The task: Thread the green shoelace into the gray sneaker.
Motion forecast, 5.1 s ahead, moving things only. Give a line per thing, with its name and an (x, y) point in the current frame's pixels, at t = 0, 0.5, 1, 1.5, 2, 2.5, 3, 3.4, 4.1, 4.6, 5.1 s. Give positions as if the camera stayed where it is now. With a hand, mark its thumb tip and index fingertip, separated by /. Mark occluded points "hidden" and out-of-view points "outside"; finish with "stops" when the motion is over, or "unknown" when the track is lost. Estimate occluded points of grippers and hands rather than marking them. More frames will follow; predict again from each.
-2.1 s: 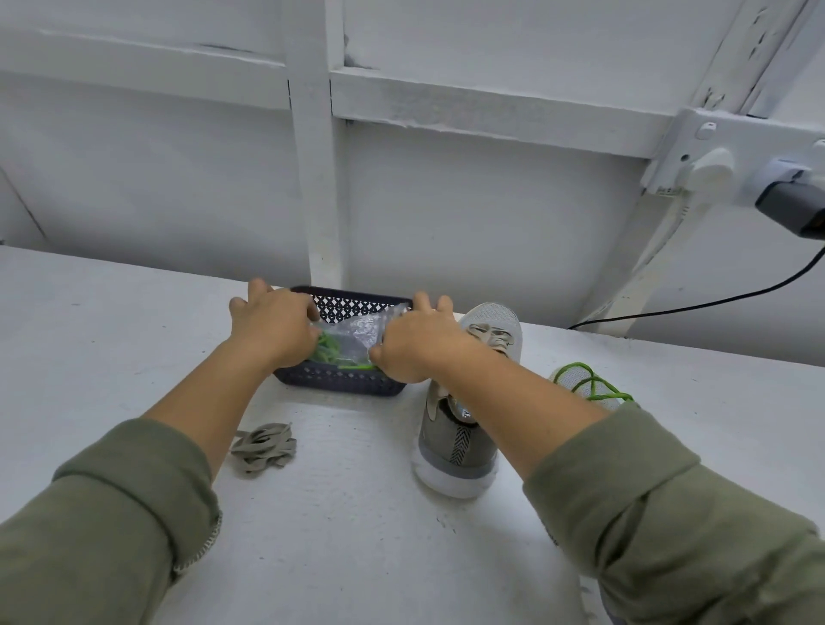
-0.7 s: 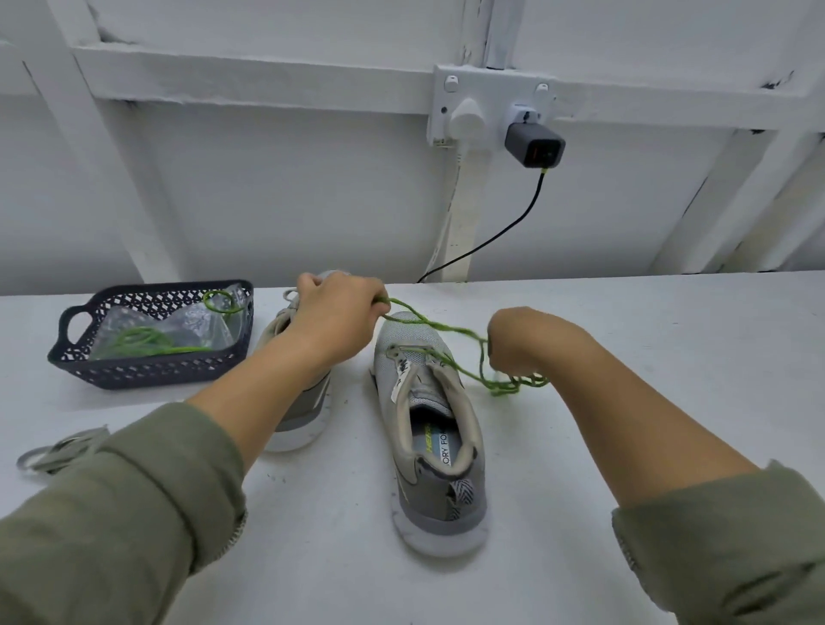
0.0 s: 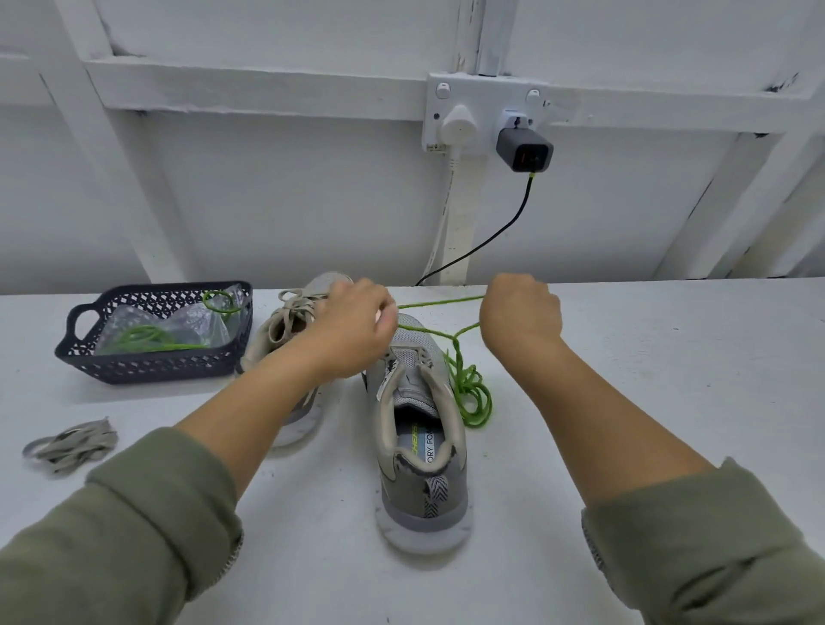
green shoelace: (460, 367) (414, 350) (350, 417) (330, 435) (338, 409) (334, 412) (335, 413) (331, 415) (329, 419) (333, 424) (335, 426)
left hand: (390, 301)/(391, 318) (406, 294)/(424, 317) (353, 257)/(352, 294) (381, 376)/(380, 368) (292, 347)/(291, 331) (310, 318)/(288, 297) (323, 311)/(308, 283) (302, 320)/(290, 315) (361, 309)/(363, 312) (371, 334)/(365, 340) (349, 351)/(353, 354)
right hand: (511, 310)/(498, 310) (438, 333)/(426, 295) (519, 354)/(511, 332) (403, 357)/(412, 356) (426, 282)/(419, 291) (415, 282)/(417, 286) (409, 287)/(409, 292) (413, 302)/(403, 306) (410, 309)/(410, 316) (399, 360)/(401, 362) (385, 353)/(388, 355)

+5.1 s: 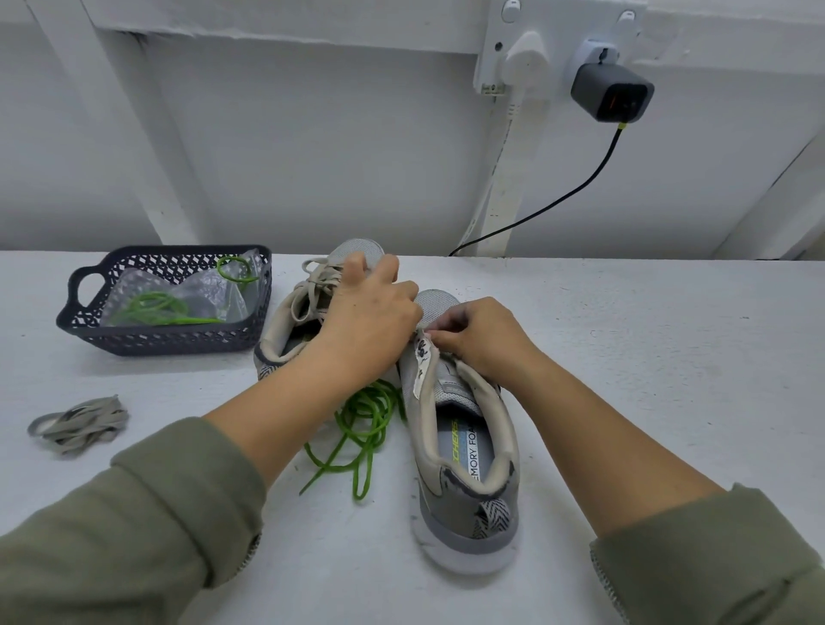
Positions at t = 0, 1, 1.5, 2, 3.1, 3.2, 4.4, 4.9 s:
green shoelace: (363, 415) (367, 409) (371, 417) (373, 418) (369, 420) (368, 415) (373, 408) (452, 337)
left hand: (380, 332)/(384, 336) (448, 308)/(445, 315) (462, 328)/(463, 332) (461, 341)/(454, 342) (450, 325)/(451, 322) (439, 327)/(442, 316) (437, 343)/(434, 320) (438, 342)/(434, 318)
right hand: (421, 336)/(424, 339) (470, 303)/(474, 303) (486, 343)/(479, 348) (487, 341)/(480, 348) (558, 348)/(549, 349) (532, 335)/(515, 308) (567, 339)/(556, 323) (503, 326)/(491, 306)

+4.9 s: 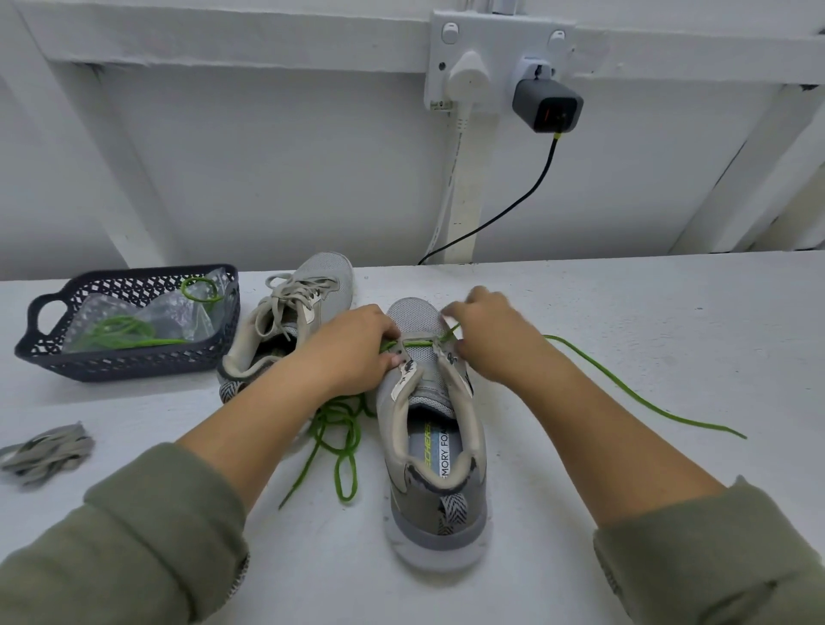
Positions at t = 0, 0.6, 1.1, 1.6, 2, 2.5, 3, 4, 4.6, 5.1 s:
green shoelace: (419, 343) (415, 340) (402, 318) (400, 308) (429, 305) (442, 323) (444, 324) (446, 329) (457, 332) (435, 326)
left hand: (405, 349)/(401, 326) (404, 352)/(385, 340) (398, 269)/(417, 259) (398, 261)/(413, 258) (385, 249)/(389, 242) (353, 241)/(358, 237) (349, 260)/(355, 256) (285, 226)/(309, 207) (378, 304)/(386, 317) (407, 310)/(415, 309)
right hand: (468, 329)/(456, 311) (435, 249)/(430, 276) (404, 320)/(399, 311) (399, 288)/(401, 295) (432, 316)/(460, 283) (513, 325)/(506, 319) (517, 298)/(508, 301) (488, 294)/(484, 295) (565, 372)/(557, 379) (442, 292)/(448, 283)

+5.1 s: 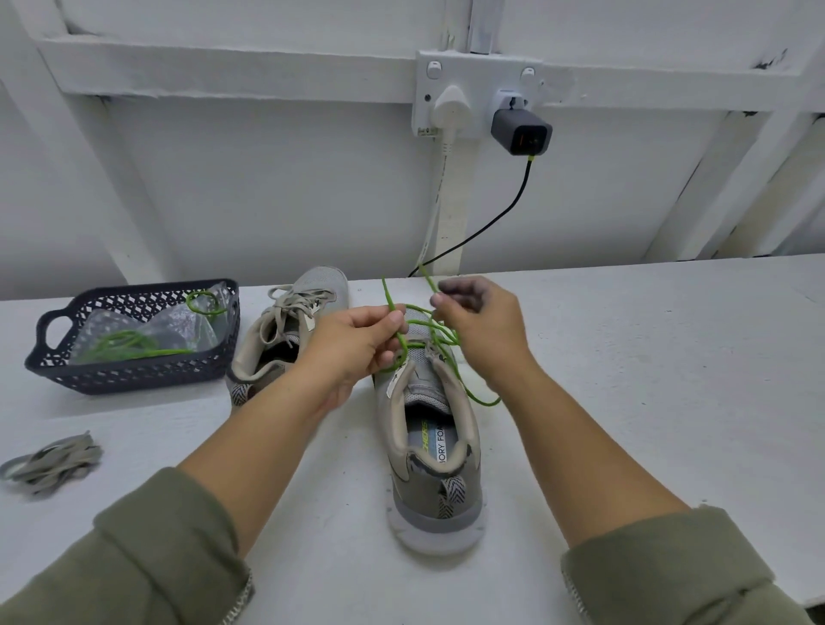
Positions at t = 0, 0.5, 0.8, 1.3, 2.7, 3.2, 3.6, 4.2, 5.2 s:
green shoelace: (428, 330) (407, 327) (417, 320) (434, 320) (402, 304) (412, 297) (417, 292) (425, 306) (411, 297)
left hand: (401, 315)/(409, 314) (407, 304)/(414, 307) (418, 270)/(426, 274) (356, 240)/(417, 288) (444, 351)/(418, 328) (443, 324)/(426, 309) (440, 298)/(444, 299) (415, 284)/(433, 290) (398, 263)/(412, 264)
right hand: (434, 298)/(439, 289) (410, 317)/(432, 309) (399, 336)/(393, 329) (420, 243)/(404, 277) (424, 287)/(412, 311) (400, 253)/(385, 275) (407, 263)/(384, 274) (441, 270)/(411, 292) (391, 314)/(427, 284)

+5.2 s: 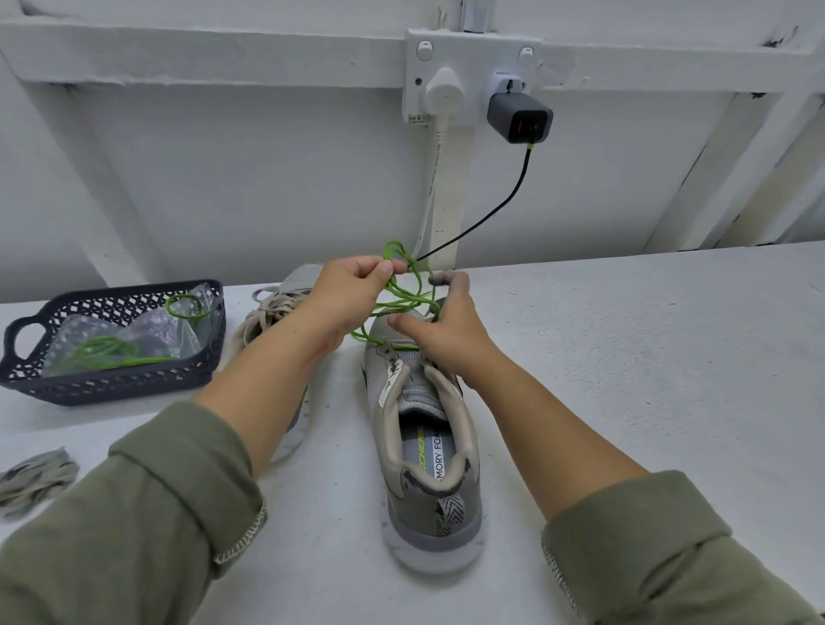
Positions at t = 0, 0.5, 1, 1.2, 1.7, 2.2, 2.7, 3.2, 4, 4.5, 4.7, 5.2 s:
green shoelace: (405, 296) (395, 295) (390, 297) (384, 296) (392, 297) (411, 303) (404, 312) (403, 320) (407, 327) (373, 335) (362, 332) (358, 337)
left hand: (389, 261)/(405, 261) (367, 250)/(386, 255) (436, 364)/(386, 311) (439, 371)/(399, 326) (347, 267)/(344, 288) (383, 292)/(409, 297) (318, 222)/(332, 217) (407, 301)/(411, 318) (365, 334)/(354, 329) (402, 356)/(387, 378) (369, 370)/(380, 395) (354, 384)/(386, 362)
right hand: (384, 316)/(422, 283) (399, 310)/(397, 341) (404, 263)/(393, 282) (392, 251)/(379, 269) (419, 263)/(411, 286) (427, 265)/(418, 292) (497, 341)/(499, 377) (412, 241)/(385, 282) (495, 217)/(465, 237) (423, 321)/(412, 308) (404, 340)/(394, 335) (390, 349)/(388, 347)

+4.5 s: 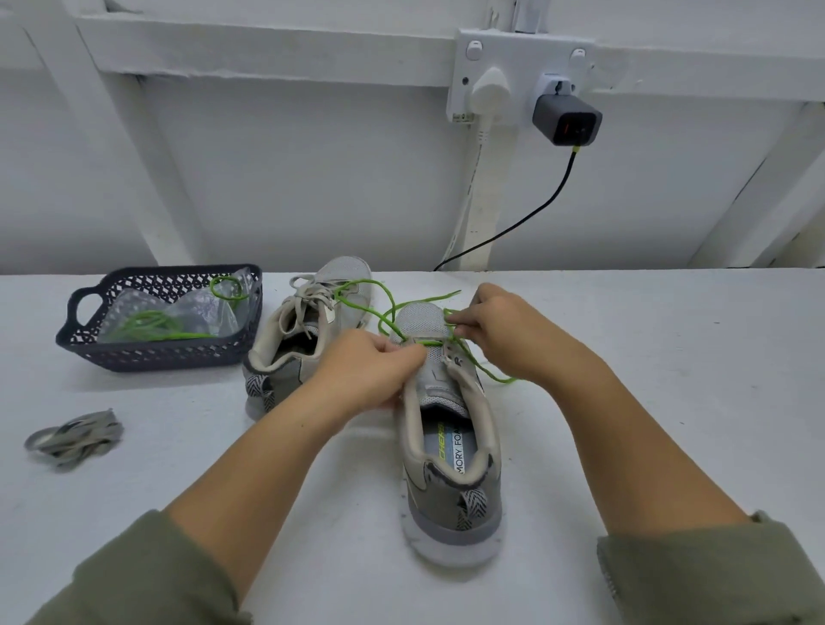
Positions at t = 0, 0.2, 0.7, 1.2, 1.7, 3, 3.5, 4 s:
green shoelace: (402, 329) (391, 325) (387, 329) (389, 322) (394, 322) (404, 336) (401, 339) (424, 338)
left hand: (429, 351)/(413, 372) (395, 362)/(405, 388) (379, 375)/(413, 356) (379, 334)/(402, 342) (394, 341)/(397, 334) (371, 356)/(356, 339) (342, 395)/(320, 374) (388, 352)/(375, 344)
right hand: (452, 319)/(442, 305) (432, 337)/(422, 331) (417, 344)/(416, 342) (412, 342)/(411, 339) (416, 353)/(420, 339) (433, 348)/(475, 361) (438, 363)/(463, 364) (435, 362)/(459, 366)

